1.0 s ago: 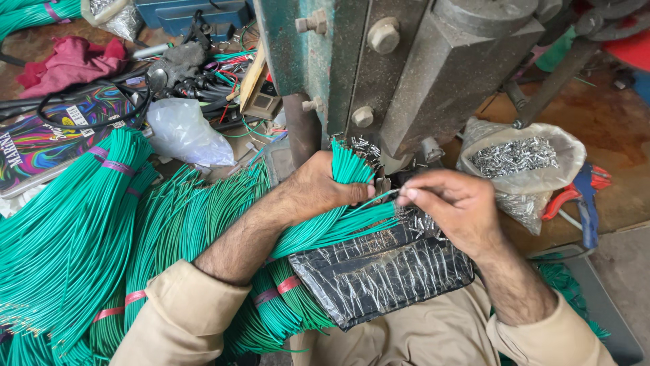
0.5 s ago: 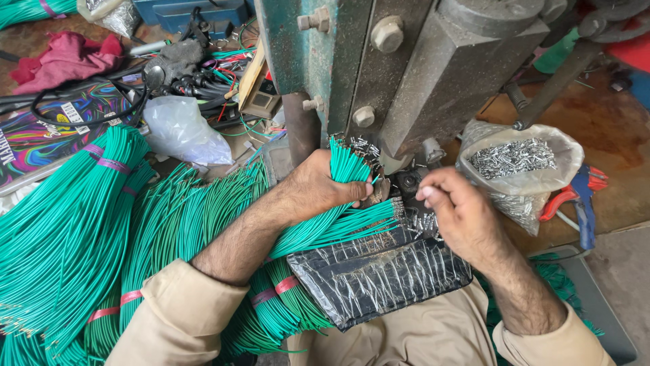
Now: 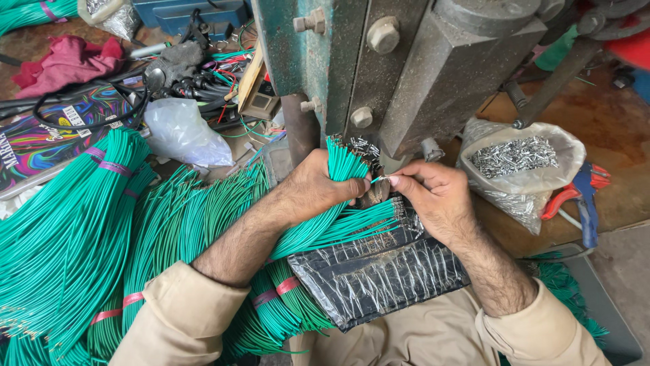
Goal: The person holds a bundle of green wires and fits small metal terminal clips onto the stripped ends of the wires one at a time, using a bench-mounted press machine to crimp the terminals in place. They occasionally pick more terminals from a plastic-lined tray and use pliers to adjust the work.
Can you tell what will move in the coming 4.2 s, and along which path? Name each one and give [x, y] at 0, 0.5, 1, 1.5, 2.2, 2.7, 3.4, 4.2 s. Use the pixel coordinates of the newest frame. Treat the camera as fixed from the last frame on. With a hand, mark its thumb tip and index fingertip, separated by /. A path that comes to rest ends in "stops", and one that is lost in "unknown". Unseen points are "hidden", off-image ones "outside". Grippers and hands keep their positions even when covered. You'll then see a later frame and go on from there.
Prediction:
small metal terminal clip: hidden hidden hidden hidden hidden [425, 221] [392, 177] [401, 192]
right hand: [395, 180]/[392, 177] [397, 185]/[392, 179] [424, 216]/[423, 210] [403, 180]/[400, 174] [394, 181]/[392, 177] [431, 219]/[432, 209] [401, 179]/[397, 175] [421, 200]/[414, 192]

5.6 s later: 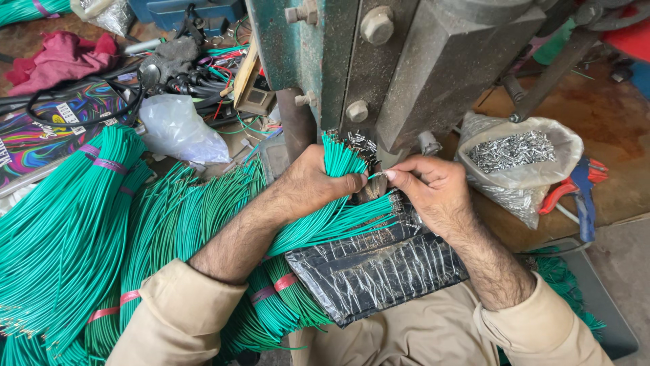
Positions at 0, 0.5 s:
left hand: [362, 183]/[361, 183] [369, 193]/[370, 187]
right hand: [393, 176]/[389, 173] [434, 217]/[426, 203]

